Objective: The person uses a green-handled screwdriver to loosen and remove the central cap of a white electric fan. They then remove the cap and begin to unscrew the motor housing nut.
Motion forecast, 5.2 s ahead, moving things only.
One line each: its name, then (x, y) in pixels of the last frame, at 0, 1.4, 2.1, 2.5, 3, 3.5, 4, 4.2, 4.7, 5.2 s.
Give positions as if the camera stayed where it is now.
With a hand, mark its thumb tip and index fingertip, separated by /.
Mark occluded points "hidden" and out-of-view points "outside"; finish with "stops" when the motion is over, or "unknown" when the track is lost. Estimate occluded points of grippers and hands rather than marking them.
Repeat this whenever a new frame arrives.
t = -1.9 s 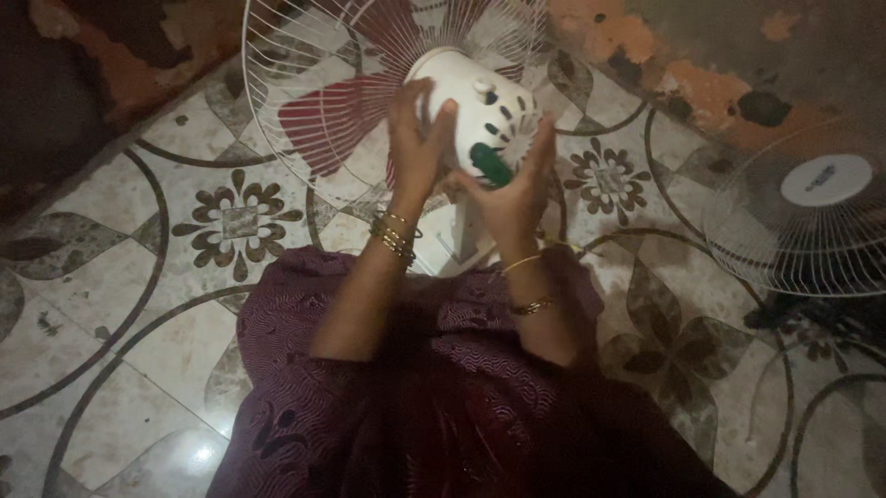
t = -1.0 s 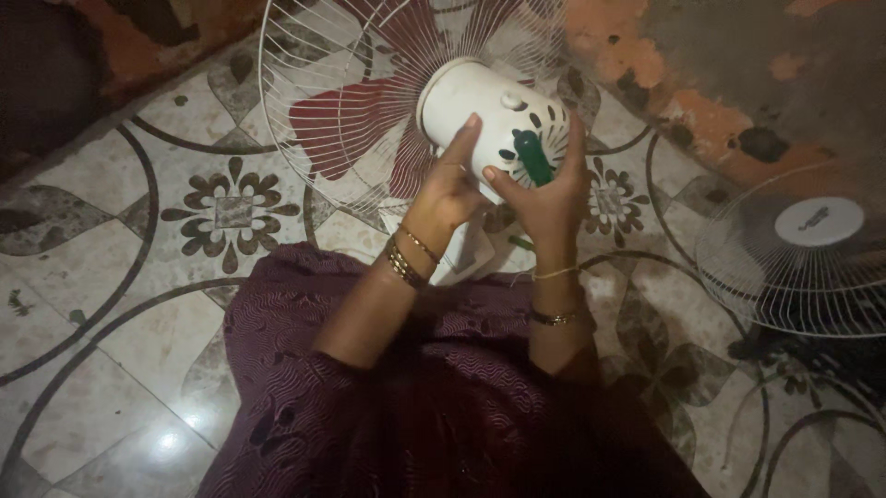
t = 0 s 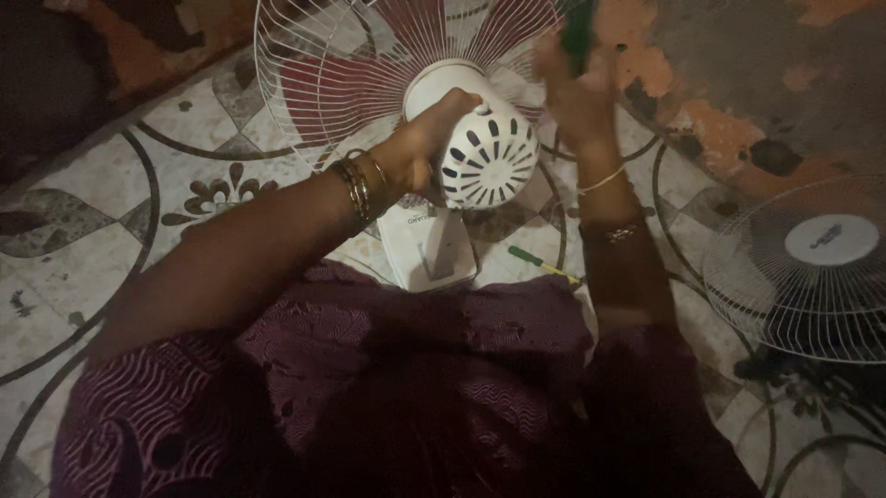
green-handled screwdriver: (576, 39) (453, 114) (447, 20) (396, 199) (448, 240) (422, 237) (442, 252) (419, 287) (486, 360) (552, 209)
white vented motor cover: (478, 138) (467, 152) (474, 147) (487, 130) (495, 126) (488, 134) (482, 131) (485, 133) (485, 139) (490, 131)
left hand: (476, 95)/(503, 133) (473, 112)/(489, 144) (490, 97)/(503, 116) (475, 111)/(476, 131) (461, 126)/(486, 160) (450, 139)/(464, 157) (454, 130)/(481, 154) (449, 139)/(446, 180) (453, 136)/(470, 148) (438, 102)/(434, 99)
right hand: (557, 49)/(551, 50) (419, 169)/(438, 130) (421, 73)/(454, 59) (380, 185)/(399, 164) (414, 224)/(440, 207) (387, 243)/(416, 220) (418, 239)/(434, 219) (385, 305)/(412, 250) (456, 357)/(475, 303) (565, 209)/(537, 205)

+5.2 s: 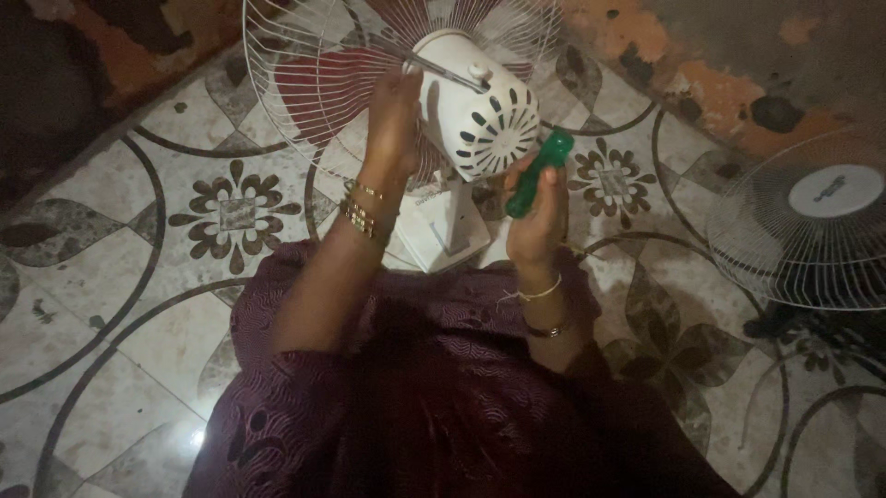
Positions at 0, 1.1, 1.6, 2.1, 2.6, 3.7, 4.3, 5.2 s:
green-handled screwdriver: (539, 173) (541, 135) (538, 141) (540, 164) (513, 174) (528, 180) (612, 79) (451, 150)
left hand: (420, 72)/(416, 69) (465, 172)/(472, 154) (455, 181)/(467, 158) (405, 133)/(407, 120) (370, 133)/(368, 118) (431, 151)/(442, 142) (479, 150)/(427, 89) (514, 136)/(481, 54)
right hand: (551, 171)/(524, 170) (579, 139)/(602, 100) (583, 136)/(606, 96) (577, 175)/(611, 145) (546, 194)/(585, 169) (587, 183)/(567, 178) (656, 81)/(674, 75) (392, 212)/(398, 189)

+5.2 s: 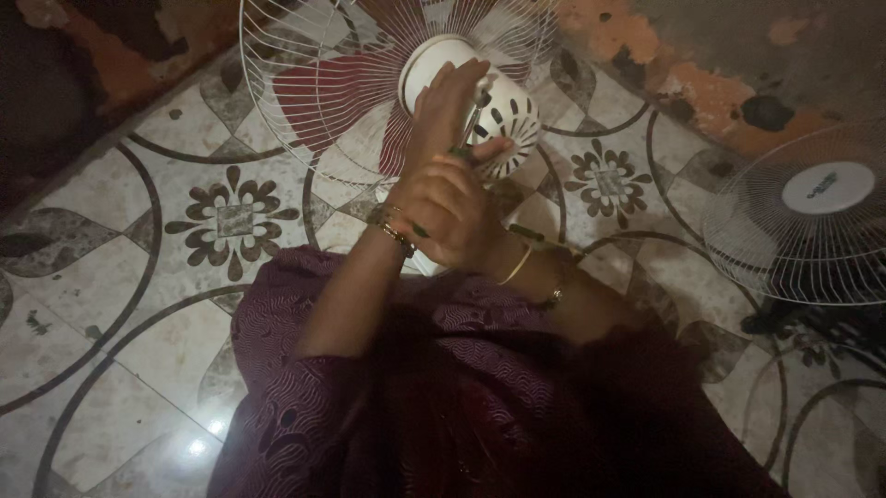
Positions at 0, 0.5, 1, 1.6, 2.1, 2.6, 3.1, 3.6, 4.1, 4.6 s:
green-handled screwdriver: (457, 160) (584, 65) hidden hidden hidden (536, 174) (547, 177) (542, 173) stops
white vented motor cover: (478, 107) (478, 109) (472, 107) (469, 130) (469, 130) (475, 141) (483, 137) (479, 137) (479, 132) (475, 139)
white fan with red blades: (413, 69) (418, 72) (415, 74) (420, 81) (465, 76) (466, 79) (468, 74) stops
left hand: (519, 144)/(485, 63) (476, 145)/(421, 127) (506, 183)/(454, 136) (467, 177)/(441, 146) (424, 165)/(412, 131) (486, 166)/(463, 90) (498, 149)/(487, 105) (489, 151)/(482, 104) (491, 147)/(469, 109) (488, 159)/(461, 105)
right hand: (398, 222)/(404, 200) (618, 27)/(634, 15) outside (454, 193)/(455, 186) (528, 151)/(531, 136) (498, 173)/(515, 119) (515, 169)/(525, 123) (503, 173)/(520, 125) (508, 170)/(522, 127) (511, 166)/(518, 126)

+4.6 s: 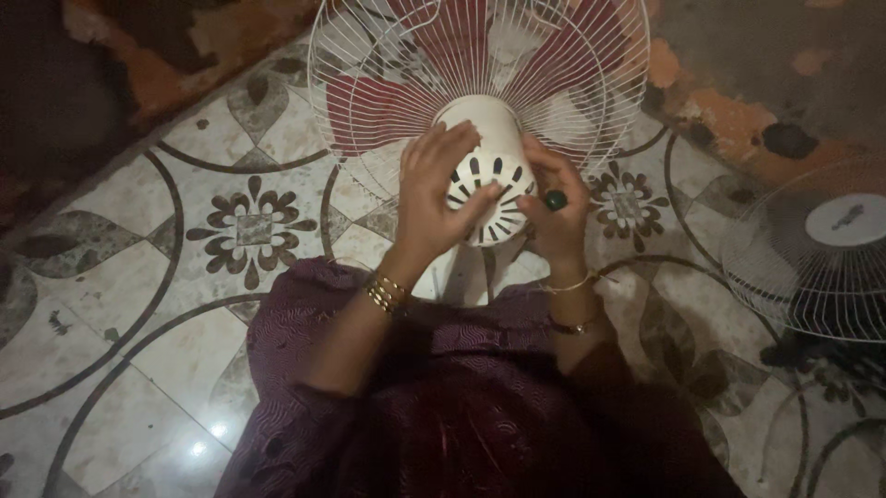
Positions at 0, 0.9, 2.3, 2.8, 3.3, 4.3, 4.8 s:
green-handled screwdriver: (554, 201) (553, 250) hidden (438, 205) (491, 213) (486, 267) (486, 267)
white vented motor cover: (485, 169) (493, 176) (477, 136) (477, 136) (477, 136) (469, 128) (466, 98)
white fan with red blades: (476, 102) (459, 98) (453, 79) (436, 70) (441, 94) (439, 77) (439, 77)
left hand: (497, 190)/(472, 135) (457, 176)/(438, 141) (452, 225)/(447, 206) (450, 203)/(445, 179) (454, 224)/(429, 191) (440, 171)/(405, 127) (428, 154)/(396, 91)
right hand: (520, 198)/(530, 155) (571, 204)/(533, 154) (448, 220)/(457, 209) (440, 206)/(445, 207) (479, 214)/(485, 208) (478, 183)/(543, 130) (445, 125)/(549, 56)

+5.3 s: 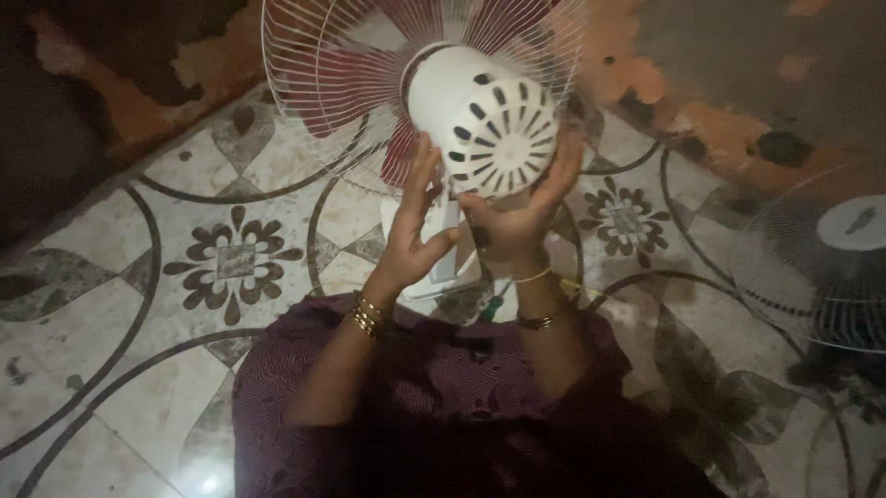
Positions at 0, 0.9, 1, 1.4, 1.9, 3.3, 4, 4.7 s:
white vented motor cover: (485, 122) (466, 129) (467, 126) (478, 111) (475, 115) (469, 139) (591, 136) (553, 172)
white fan with red blades: (426, 72) (426, 72) (426, 72) (426, 72) (426, 72) (426, 72) (426, 72) (420, 115)
left hand: (459, 232)/(434, 151) (389, 176)/(375, 125) (391, 152)/(385, 95) (492, 144)/(483, 63) (474, 147)/(529, 83) (480, 233)/(415, 162) (444, 238)/(403, 183) (450, 221)/(424, 208)
right hand: (461, 203)/(568, 140) (471, 229)/(559, 141) (498, 221)/(532, 126) (500, 178)/(525, 124) (433, 203)/(540, 135) (443, 209)/(554, 156) (610, 197)/(719, 182) (538, 180)/(628, 155)

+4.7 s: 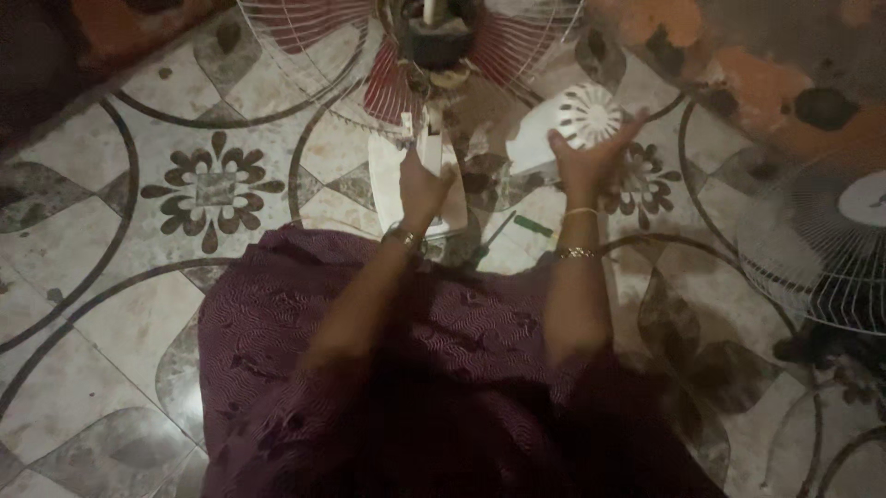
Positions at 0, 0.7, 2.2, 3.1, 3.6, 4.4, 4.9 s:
green-handled screwdriver: (482, 250) (482, 250) (673, 156) (568, 209) (590, 276) (591, 235) (599, 251)
white vented motor cover: (568, 125) (526, 150) hidden hidden hidden hidden hidden
white fan with red blades: (426, 48) (438, 51) (469, 74) stops
left hand: (452, 171)/(426, 155) (460, 167)/(433, 142) (447, 211)/(424, 198) (522, 312)/(534, 248) (506, 336)/(520, 294) (548, 304)/(552, 275) (491, 242)/(494, 212)
right hand: (550, 132)/(651, 110) (485, 190)/(502, 185) (635, 134)/(638, 84) (539, 184)/(554, 154) (582, 289)/(575, 242) (544, 209)/(563, 190) (560, 221)/(573, 215)

